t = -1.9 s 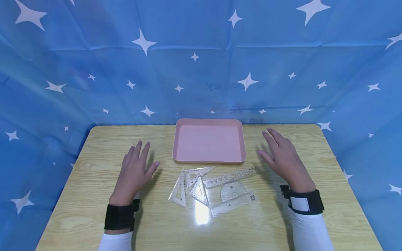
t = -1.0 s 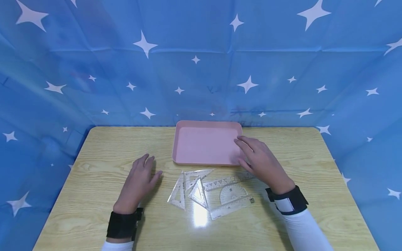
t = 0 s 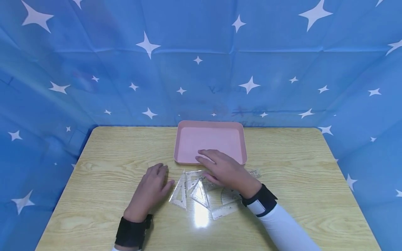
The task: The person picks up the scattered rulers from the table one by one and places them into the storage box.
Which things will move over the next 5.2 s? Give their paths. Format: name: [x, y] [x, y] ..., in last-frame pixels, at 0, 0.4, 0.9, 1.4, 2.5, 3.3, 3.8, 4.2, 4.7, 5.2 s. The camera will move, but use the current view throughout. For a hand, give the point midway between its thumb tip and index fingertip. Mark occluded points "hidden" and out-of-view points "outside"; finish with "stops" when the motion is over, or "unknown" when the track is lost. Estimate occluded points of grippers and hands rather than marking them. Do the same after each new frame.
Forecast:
clear narrow triangle ruler: [180, 194] [180, 194] [180, 193] [177, 193] [173, 183] [171, 181] stops
left hand: [170, 174] [176, 177] [177, 180] [175, 182] [169, 181] [168, 182] [168, 181] [167, 181] [167, 181] [169, 178]
right hand: [198, 166] [190, 174] [182, 187] [180, 190] [177, 186] [176, 184] [177, 178] [180, 175] [179, 176] [179, 171]

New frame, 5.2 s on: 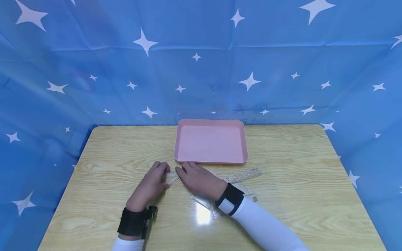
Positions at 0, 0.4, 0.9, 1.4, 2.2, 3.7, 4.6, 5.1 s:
clear narrow triangle ruler: [171, 178] [170, 176] [172, 173] [177, 170] [186, 167] [194, 142] [196, 137] [197, 135]
left hand: [169, 178] [166, 171] [170, 169] [176, 167] [186, 168] [191, 144] [191, 135] [190, 135]
right hand: [180, 171] [178, 169] [182, 165] [186, 163] [197, 161] [202, 139] [202, 131] [204, 132]

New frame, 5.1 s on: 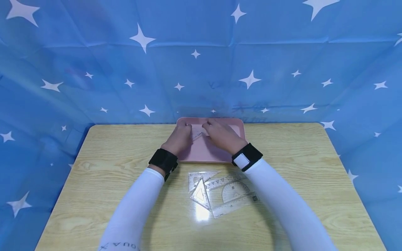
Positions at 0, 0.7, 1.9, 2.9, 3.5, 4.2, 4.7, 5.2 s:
left hand: [189, 134] [191, 137] [195, 137] [195, 154] [198, 176] [195, 189] [194, 188] [198, 191]
right hand: [204, 131] [222, 136] [228, 149] [216, 173] [208, 185] [202, 194] [205, 192] [206, 189]

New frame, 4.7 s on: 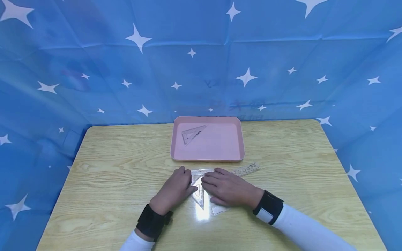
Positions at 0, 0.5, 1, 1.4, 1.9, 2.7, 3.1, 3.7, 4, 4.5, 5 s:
clear isosceles triangle ruler: [198, 192] [197, 189] [197, 186] [198, 185] [197, 185] [194, 184] [194, 183] [193, 183] [193, 181] [195, 172] [196, 158]
left hand: [193, 186] [198, 189] [198, 188] [198, 187] [197, 185] [193, 178] [192, 176] [192, 171] [192, 171] [192, 164] [193, 158]
right hand: [204, 190] [205, 187] [204, 186] [205, 187] [203, 185] [198, 173] [200, 173] [201, 172] [201, 171] [204, 162] [204, 155]

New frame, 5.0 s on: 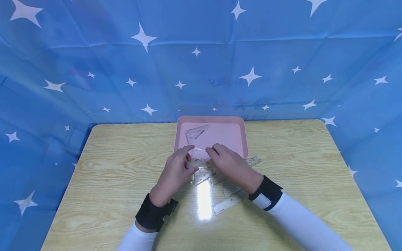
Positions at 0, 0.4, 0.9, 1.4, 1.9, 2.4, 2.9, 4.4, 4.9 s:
clear isosceles triangle ruler: [199, 157] [199, 150] [199, 143] [200, 138] [199, 136] [196, 135] stops
left hand: [196, 157] [196, 150] [196, 142] [197, 140] [197, 137] [194, 135] [192, 136] [194, 135] [197, 139]
right hand: [207, 154] [208, 149] [209, 142] [206, 136] [203, 132] [204, 135] [218, 141] [222, 169] [217, 177]

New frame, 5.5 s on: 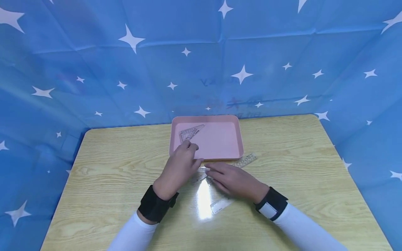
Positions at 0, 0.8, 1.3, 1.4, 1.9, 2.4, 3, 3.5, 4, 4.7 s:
left hand: [199, 154] [198, 181] [197, 180] [197, 178] [197, 173] [196, 175] [198, 178] stops

